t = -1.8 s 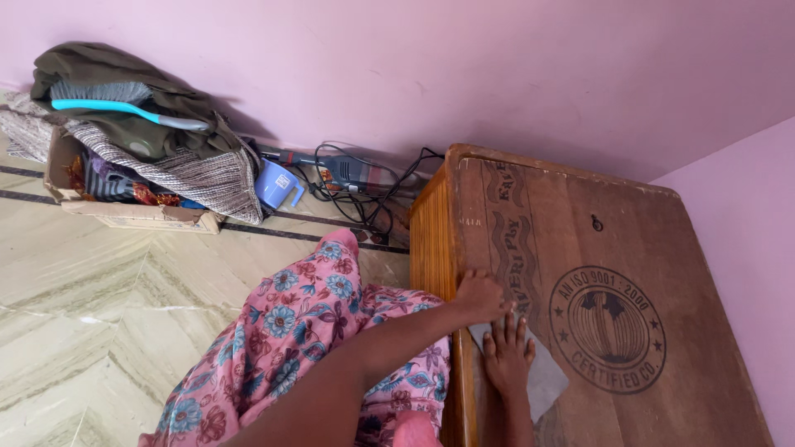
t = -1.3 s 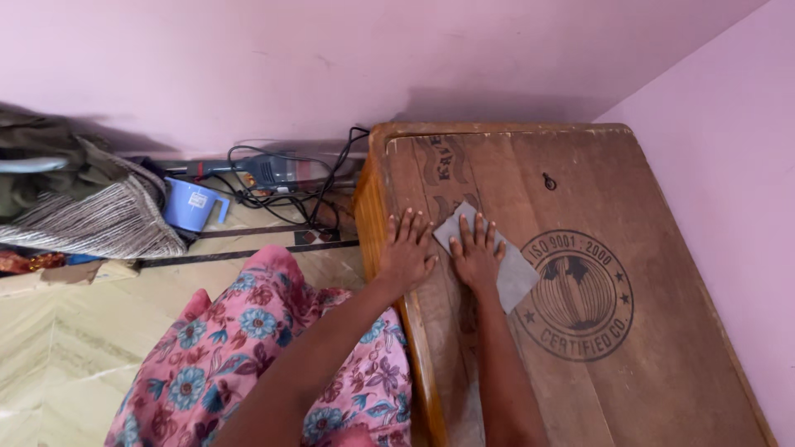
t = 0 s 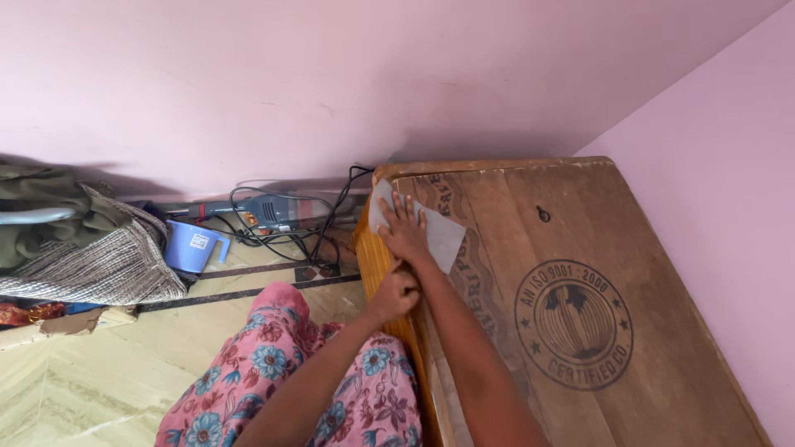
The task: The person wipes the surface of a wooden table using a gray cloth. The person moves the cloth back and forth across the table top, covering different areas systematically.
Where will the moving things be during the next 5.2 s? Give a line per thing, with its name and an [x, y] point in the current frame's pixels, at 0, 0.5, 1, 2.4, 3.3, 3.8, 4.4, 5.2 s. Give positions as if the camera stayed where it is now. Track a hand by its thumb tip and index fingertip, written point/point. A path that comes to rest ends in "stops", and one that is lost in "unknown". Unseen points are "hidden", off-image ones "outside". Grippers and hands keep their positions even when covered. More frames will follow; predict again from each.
gray cloth: [416, 225] [445, 357] outside [459, 213] [629, 424] outside [446, 268] outside
left hand: [417, 295]/[420, 289] [407, 291]/[414, 283] [432, 312]/[435, 306] [424, 245]/[407, 226] [424, 251]/[403, 228] [426, 252]/[405, 228] [425, 241]/[405, 227] [428, 243]/[405, 230]
right hand: [380, 228]/[382, 198] [408, 359]/[410, 322] outside [433, 198]/[439, 181] [618, 381]/[638, 383] [620, 424]/[635, 409] [417, 251]/[420, 229] [653, 416]/[674, 425]

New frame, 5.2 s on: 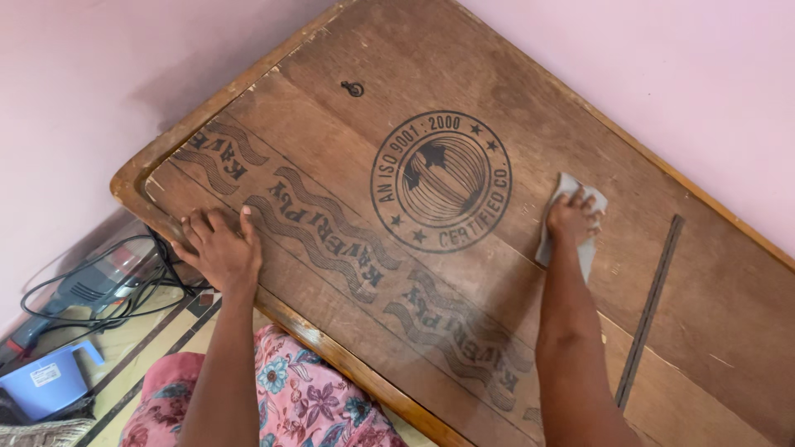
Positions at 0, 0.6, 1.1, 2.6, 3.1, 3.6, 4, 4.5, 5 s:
gray cloth: [571, 227] [487, 274] [393, 332] [577, 398] outside [419, 360] [364, 333] [358, 353] [199, 227]
left hand: [245, 211]/[214, 212] [254, 223]/[223, 210] [342, 278]/[330, 251] [346, 271]/[339, 260] [349, 269]/[343, 259] [389, 330]/[388, 308] [377, 338]/[352, 302] [385, 368]/[360, 318] [224, 222]/[169, 204]
right hand: [565, 194]/[586, 186] [467, 243]/[486, 223] [361, 325]/[366, 290] [562, 361]/[593, 348] outside/[563, 436] [359, 370]/[378, 326] [425, 321]/[413, 313] [424, 282]/[420, 270] [372, 278]/[387, 250]

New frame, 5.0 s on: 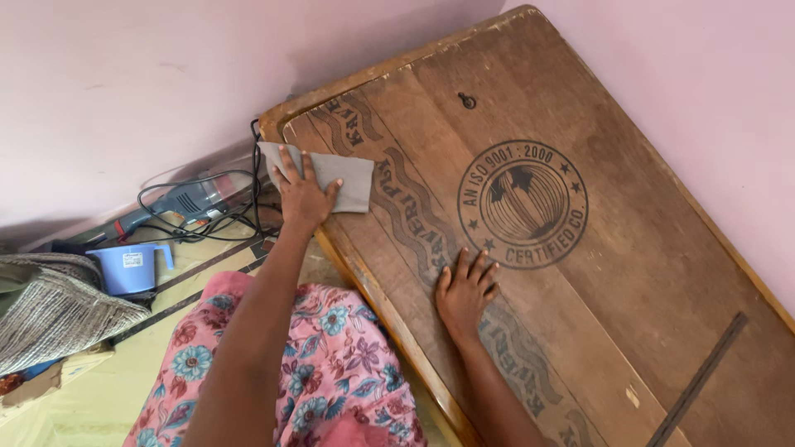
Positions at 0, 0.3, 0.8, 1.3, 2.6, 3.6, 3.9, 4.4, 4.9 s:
gray cloth: [318, 178] [298, 126] [404, 178] [435, 281] [362, 177] [530, 213] [635, 319] [588, 250] [421, 160]
left hand: [340, 180]/[301, 151] [326, 128]/[299, 98] [430, 187]/[416, 151] [443, 315]/[448, 269] [362, 173]/[331, 152] [369, 181]/[338, 159] [369, 182]/[338, 160] [371, 182]/[341, 160] [372, 180]/[345, 162]
right hand: [447, 270]/[467, 250] [445, 268]/[466, 248] [441, 271]/[462, 251] [447, 312]/[453, 291] [321, 181]/[313, 151] [517, 177]/[536, 168] [634, 283]/[659, 287] [587, 218]/[612, 221] [392, 131]/[407, 113]

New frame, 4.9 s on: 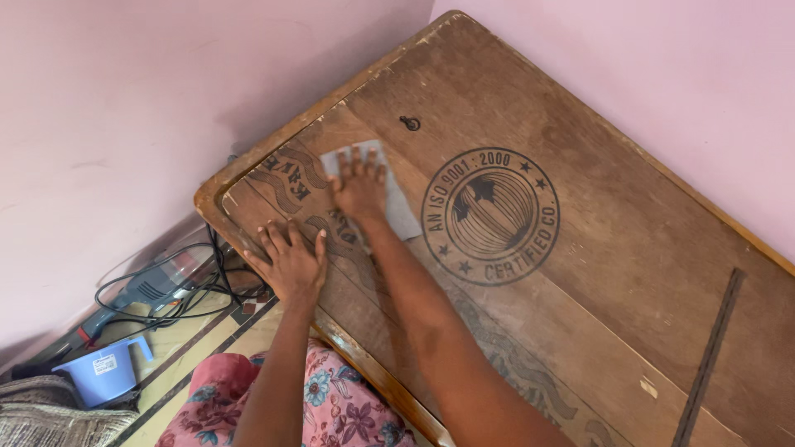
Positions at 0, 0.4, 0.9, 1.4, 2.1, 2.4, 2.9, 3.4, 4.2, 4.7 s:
gray cloth: [371, 194] [431, 239] [653, 366] [476, 309] [490, 402] [474, 366] [451, 237] [445, 213] [475, 391] [388, 312]
left hand: [321, 233]/[288, 220] [312, 234]/[284, 223] [313, 234]/[284, 224] [319, 246]/[285, 230] [434, 387]/[414, 351] [492, 396]/[497, 356] [456, 246]/[453, 218] [450, 225]/[442, 198] [488, 433]/[468, 370] [404, 337]/[385, 290]
right hand: [332, 173]/[344, 149] [394, 218]/[406, 193] [649, 330]/[676, 327] [446, 272]/[464, 249] [469, 426]/[470, 396] [485, 399]/[497, 362] [459, 251]/[462, 220] [454, 227]/[451, 203] [476, 421]/[478, 380] [394, 334]/[392, 297]

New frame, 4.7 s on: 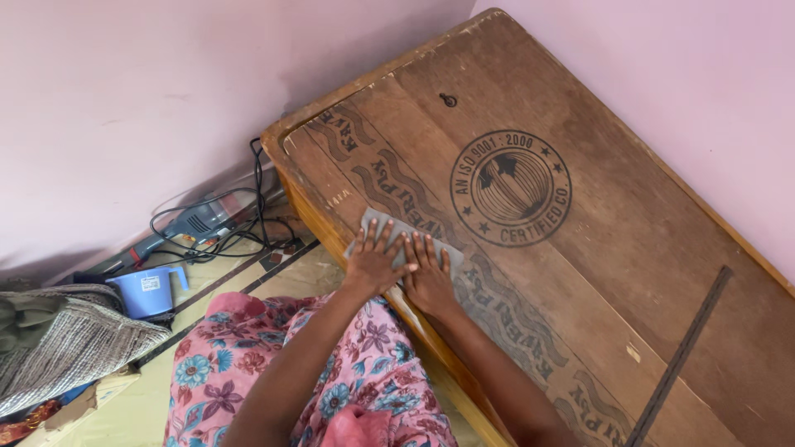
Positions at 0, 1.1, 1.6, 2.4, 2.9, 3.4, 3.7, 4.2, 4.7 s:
gray cloth: [404, 248] [400, 107] [402, 217] [460, 250] [449, 152] [444, 135] [442, 171] [453, 281] [489, 339]
left hand: [416, 266]/[403, 230] [340, 164]/[319, 141] [396, 220]/[392, 187] [458, 255]/[448, 219] [449, 156]/[431, 130] [442, 142]/[436, 121] [439, 179]/[433, 153] [450, 297]/[449, 261] [484, 345]/[492, 308]
right hand: [406, 268]/[409, 238] [393, 116]/[406, 100] [395, 239]/[402, 211] [463, 260]/[465, 236] [450, 151]/[455, 132] [444, 133]/[448, 116] [442, 171]/[447, 151] [453, 288]/[459, 262] [491, 334]/[502, 309]

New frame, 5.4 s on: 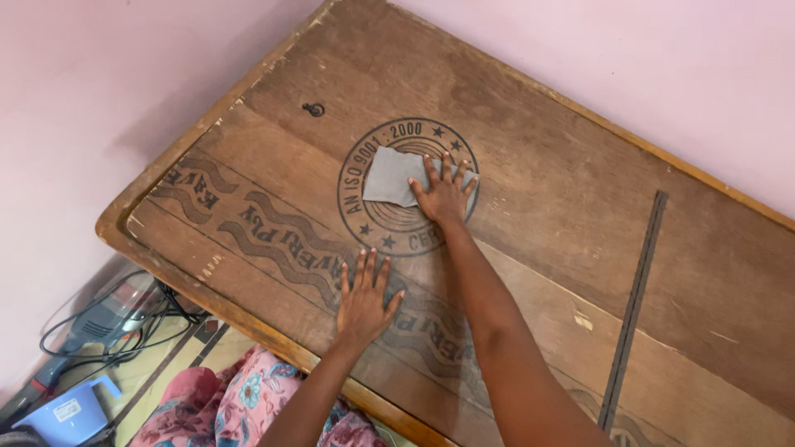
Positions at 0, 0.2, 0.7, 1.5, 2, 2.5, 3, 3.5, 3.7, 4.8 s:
gray cloth: [417, 180] [418, 164] [412, 267] [473, 376] [499, 241] [538, 219] [537, 320] [524, 431] [526, 441] outside
left hand: [401, 292]/[385, 256] [399, 289]/[384, 256] [398, 299]/[382, 259] [455, 394]/[465, 357] [465, 340]/[452, 297] [457, 331]/[446, 291] [453, 336]/[444, 293] [493, 442]/[504, 426] outside/[491, 437] outside/[495, 431]
right hand: [409, 181]/[428, 156] [411, 163]/[428, 139] [409, 273]/[423, 238] [459, 383]/[477, 350] [491, 242]/[510, 218] [530, 221]/[549, 201] [530, 323]/[552, 299] outside/[536, 412] outside/[528, 426] outside

